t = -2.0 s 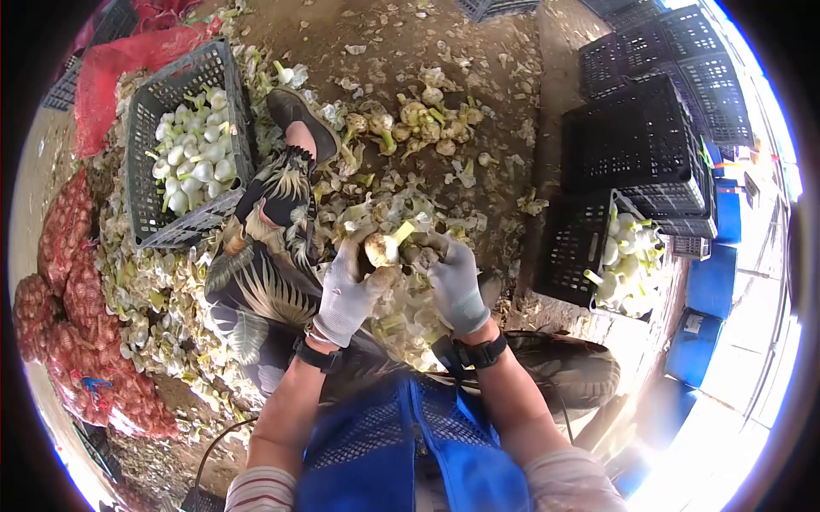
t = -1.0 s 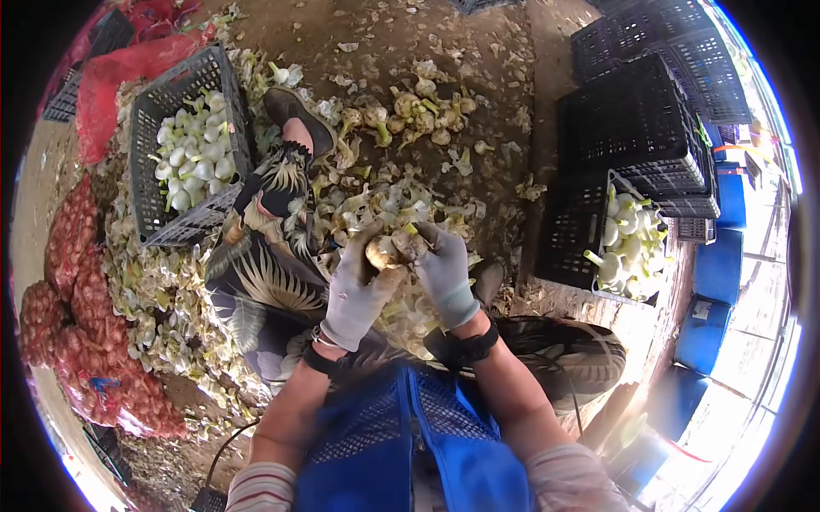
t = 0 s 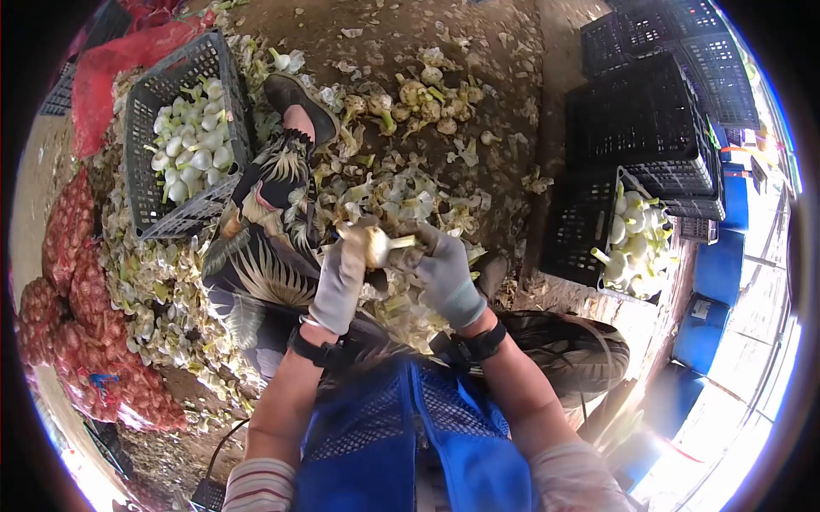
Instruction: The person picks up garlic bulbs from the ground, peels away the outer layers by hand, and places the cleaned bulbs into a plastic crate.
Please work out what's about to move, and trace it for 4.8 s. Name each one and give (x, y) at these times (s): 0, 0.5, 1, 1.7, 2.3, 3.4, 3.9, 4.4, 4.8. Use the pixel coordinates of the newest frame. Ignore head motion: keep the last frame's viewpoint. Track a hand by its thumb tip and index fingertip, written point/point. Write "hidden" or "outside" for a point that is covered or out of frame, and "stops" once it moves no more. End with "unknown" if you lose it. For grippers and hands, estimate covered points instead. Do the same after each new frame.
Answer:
garlic bulb with short thin stem: (374, 247) (382, 264) (409, 275) (409, 257) (431, 252) (414, 281) (438, 249) (414, 266) (417, 262)
left hand: (366, 240)/(371, 228) (349, 259)/(393, 252) (389, 251)/(395, 237) (393, 263)/(402, 235) (384, 279)/(389, 267) (384, 275)/(398, 259) (409, 319)/(404, 321) (396, 269)/(401, 247) (394, 278)/(392, 283)
right hand: (394, 258)/(395, 233) (429, 258)/(422, 216) (433, 265)/(426, 247) (434, 266)/(437, 250) (448, 259)/(455, 241) (438, 280)/(440, 259) (469, 251)/(462, 237) (442, 284)/(440, 259) (454, 257)/(449, 247)

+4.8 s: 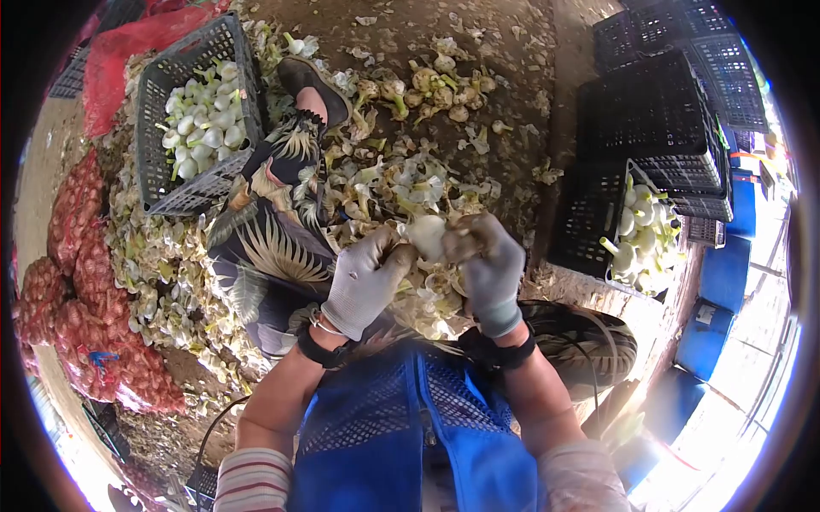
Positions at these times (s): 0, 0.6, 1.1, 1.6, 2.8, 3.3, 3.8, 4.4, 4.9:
garlic bulb with short thin stem: (427, 237) (407, 238) (401, 239) (375, 246) hidden hidden hidden hidden hidden
garlic bulb with thick green stem: (393, 91) (393, 91) (393, 91) (393, 91) (393, 91) (387, 110) (405, 200) (400, 229) (418, 255)
left hand: (402, 253)/(401, 259) (396, 256)/(394, 254) (368, 258)/(385, 245) (361, 268)/(365, 259) (377, 189)/(373, 194) (380, 183)/(365, 162) (410, 229)/(392, 174) (396, 231)/(406, 213) (404, 231)/(433, 231)
right hand: (464, 232)/(459, 223) (437, 254)/(431, 233) (425, 234)/(412, 227) (402, 231)/(390, 221) (450, 168)/(460, 157) (410, 117)/(408, 110) (424, 185)/(427, 179) (440, 222)/(434, 200) (452, 240)/(448, 199)

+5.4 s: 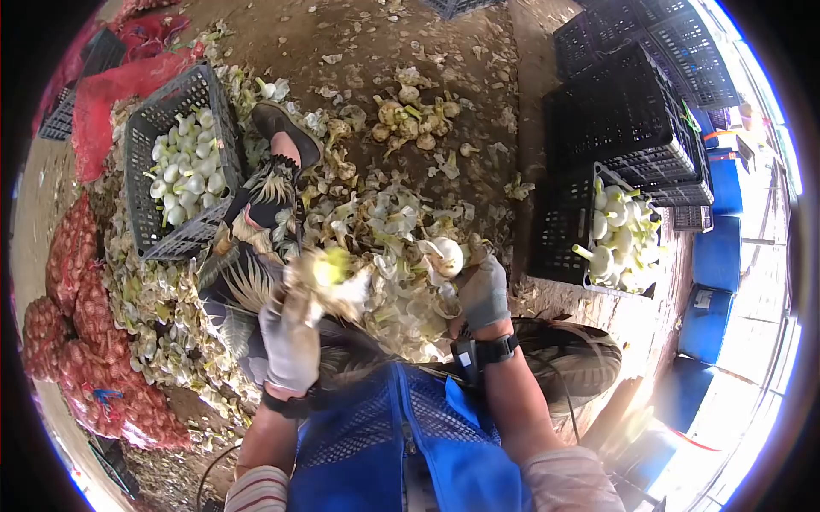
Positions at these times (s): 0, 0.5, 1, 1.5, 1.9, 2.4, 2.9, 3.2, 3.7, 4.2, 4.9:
garlic bulb with thick green stem: (442, 257) (436, 266) (420, 280) (388, 261) (387, 258) (377, 253) (374, 246) (370, 253) (370, 251) (368, 243) (637, 261)
left hand: (319, 287)/(324, 272) (420, 311)/(420, 304) (397, 261)/(383, 234) (393, 247)/(390, 244) (387, 241)/(388, 239) (371, 250)/(370, 230) (348, 228)/(369, 221) (339, 227)/(363, 224) (347, 227)/(366, 220) (364, 246)/(356, 214) (406, 246)/(408, 249)
right hand: (473, 240)/(453, 239) (462, 244)/(437, 243) (439, 255)/(427, 230) (410, 280)/(398, 279) (407, 279)/(399, 276) (420, 270)/(415, 260) (420, 276)/(421, 269) (412, 259)/(403, 262) (401, 258)/(396, 259) (403, 284)/(410, 257) (629, 266)/(648, 261)

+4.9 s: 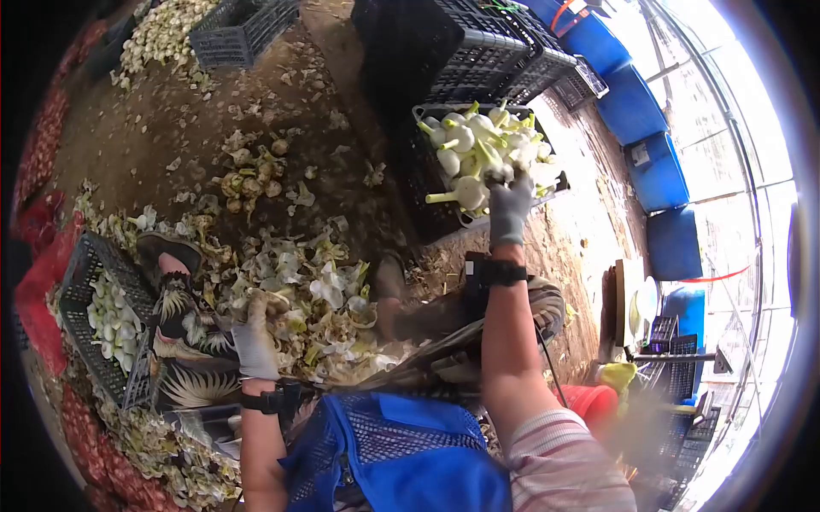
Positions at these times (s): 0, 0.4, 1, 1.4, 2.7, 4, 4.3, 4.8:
large garlic bulb with green stem: hidden hidden (219, 183) (225, 281) (263, 354) (291, 310) (316, 274) (301, 298)
left hand: (259, 298)/(266, 298) (299, 329)/(293, 310) (241, 294)/(246, 298) (213, 279)/(224, 273) (272, 362)/(253, 318) (265, 317)/(263, 306) (282, 350)/(280, 353) (287, 325)/(291, 320)
right hand: (497, 178)/(517, 160) (312, 356)/(293, 340) (232, 191)/(226, 176) (241, 245)/(230, 248) (275, 325)/(246, 311) (303, 277)/(294, 288) (331, 245)/(314, 258) (325, 256)/(300, 271)

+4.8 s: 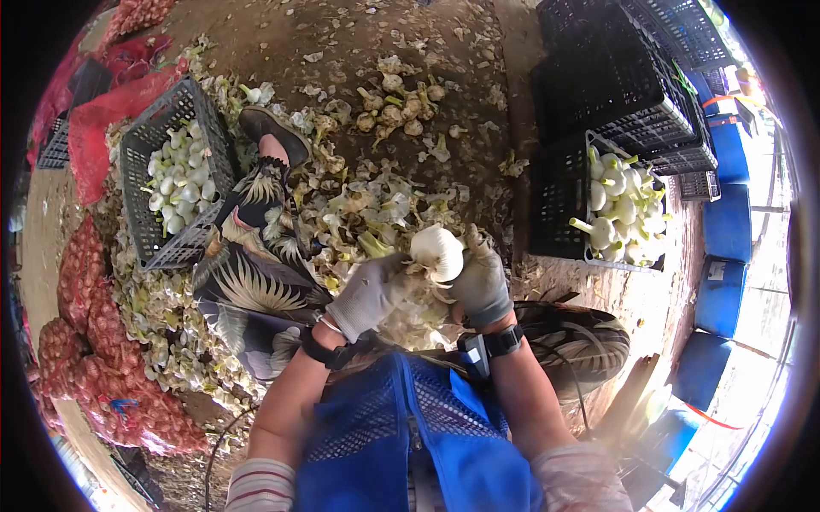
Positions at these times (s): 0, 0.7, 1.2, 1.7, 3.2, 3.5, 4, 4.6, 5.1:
large garlic bulb with green stem: (436, 253) (462, 266) (500, 235) (647, 185) hidden hidden hidden hidden hidden
garlic bulb with long stem: hidden hidden hidden hidden (377, 219) (373, 225) (367, 237) (380, 256) (428, 251)
left hand: (419, 275)/(413, 269) (408, 246)/(409, 238) (471, 272)/(466, 276) (375, 245)/(369, 243) (374, 234)/(366, 203) (370, 242)/(367, 208) (350, 231)/(365, 212) (384, 256)/(391, 231) (367, 265)/(372, 254)
right hand: (477, 226)/(441, 225) (484, 243)/(455, 237) (532, 223)/(527, 216) (653, 181)/(659, 181) (402, 215)/(401, 211) (399, 219)/(401, 216) (398, 230)/(388, 226) (411, 251)/(407, 216) (452, 234)/(442, 226)

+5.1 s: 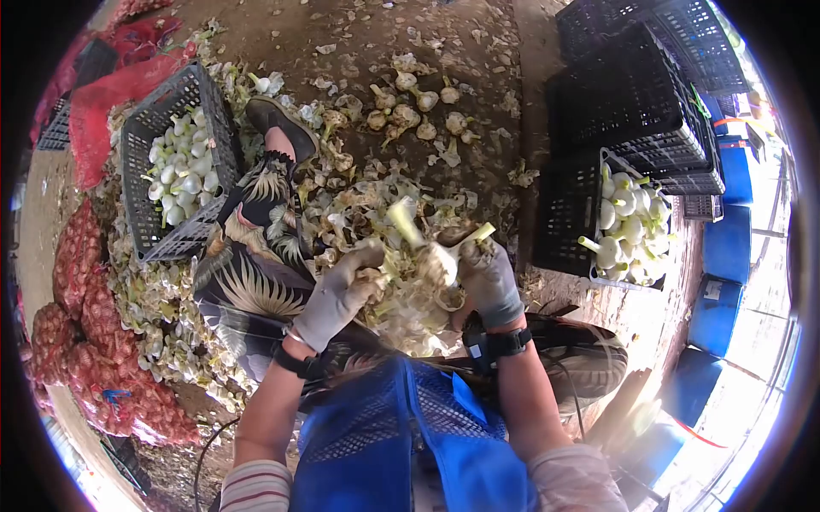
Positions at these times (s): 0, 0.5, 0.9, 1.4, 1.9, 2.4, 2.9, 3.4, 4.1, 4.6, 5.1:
garlic bulb with long stem: (438, 264) (444, 275) (449, 271) (425, 285) (443, 258) (418, 270) (408, 279) (411, 274) (429, 275) (424, 276) (446, 262)
left hand: (378, 278)/(381, 265) (416, 302)/(418, 288) (390, 313)/(376, 285) (409, 311)/(417, 296) (418, 329)/(422, 310) (393, 279)/(404, 278) (378, 290)/(382, 246) (391, 274)/(395, 264) (386, 289)/(398, 261) (390, 299)/(396, 285) (413, 322)/(429, 312)
right hand: (464, 248)/(454, 239) (442, 256)/(430, 249) (454, 254)/(449, 242) (435, 263)/(427, 256) (465, 232)/(458, 230) (421, 275)/(425, 260) (437, 259)/(431, 249) (420, 281)/(420, 266) (450, 253)/(441, 244) (450, 259)/(442, 249) (451, 257)/(432, 248)

